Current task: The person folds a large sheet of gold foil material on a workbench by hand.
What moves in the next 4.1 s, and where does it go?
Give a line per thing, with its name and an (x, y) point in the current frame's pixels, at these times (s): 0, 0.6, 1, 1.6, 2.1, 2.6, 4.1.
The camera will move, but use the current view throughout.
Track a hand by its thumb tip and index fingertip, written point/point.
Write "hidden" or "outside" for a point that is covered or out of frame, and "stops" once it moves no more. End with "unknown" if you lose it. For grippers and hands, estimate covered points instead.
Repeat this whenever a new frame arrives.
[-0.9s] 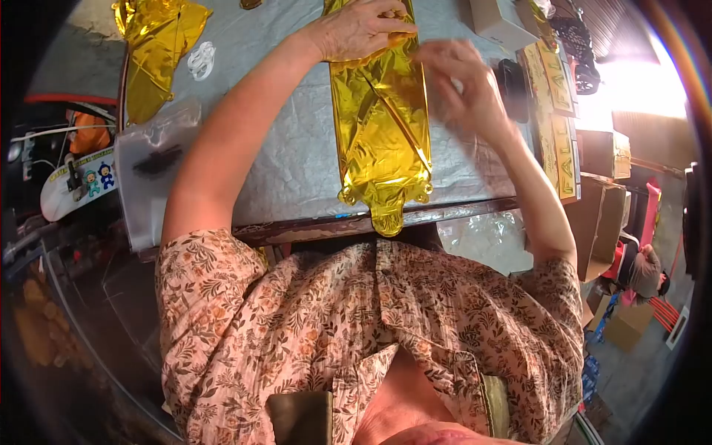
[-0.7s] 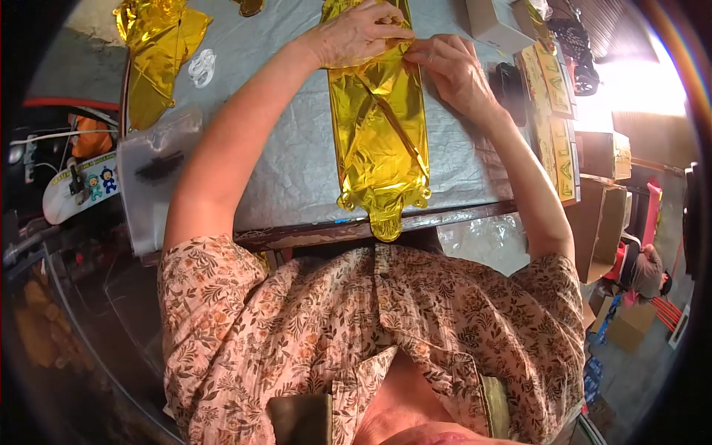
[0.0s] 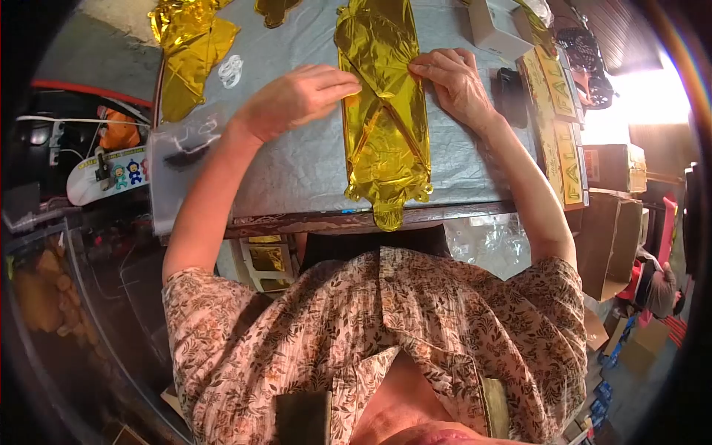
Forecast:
gold foil sheet: (384, 102) (385, 102) (378, 91) (381, 75) (377, 39) (375, 38) (372, 36)
left hand: (332, 100)/(356, 87) (353, 88)/(375, 64) (348, 73)/(355, 56) (351, 62)/(344, 62) (350, 52)/(336, 66) (352, 59)/(339, 62) (345, 69)/(330, 73)
right hand: (433, 76)/(414, 66) (436, 78)/(415, 67) (428, 77)/(417, 63) (423, 65)/(418, 57) (416, 60)/(418, 60) (418, 63)/(422, 61) (381, 91)/(398, 47)

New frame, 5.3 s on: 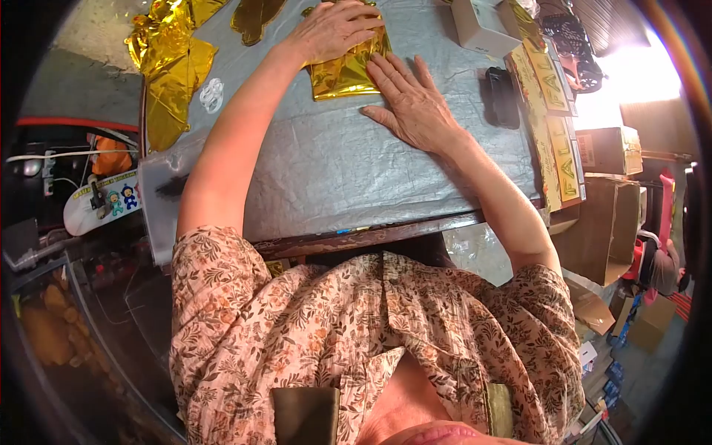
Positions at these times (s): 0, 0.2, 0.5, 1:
right hand: (365, 110)/(373, 62) (366, 111)/(373, 63) (358, 111)/(349, 65) (334, 159)/(307, 109)

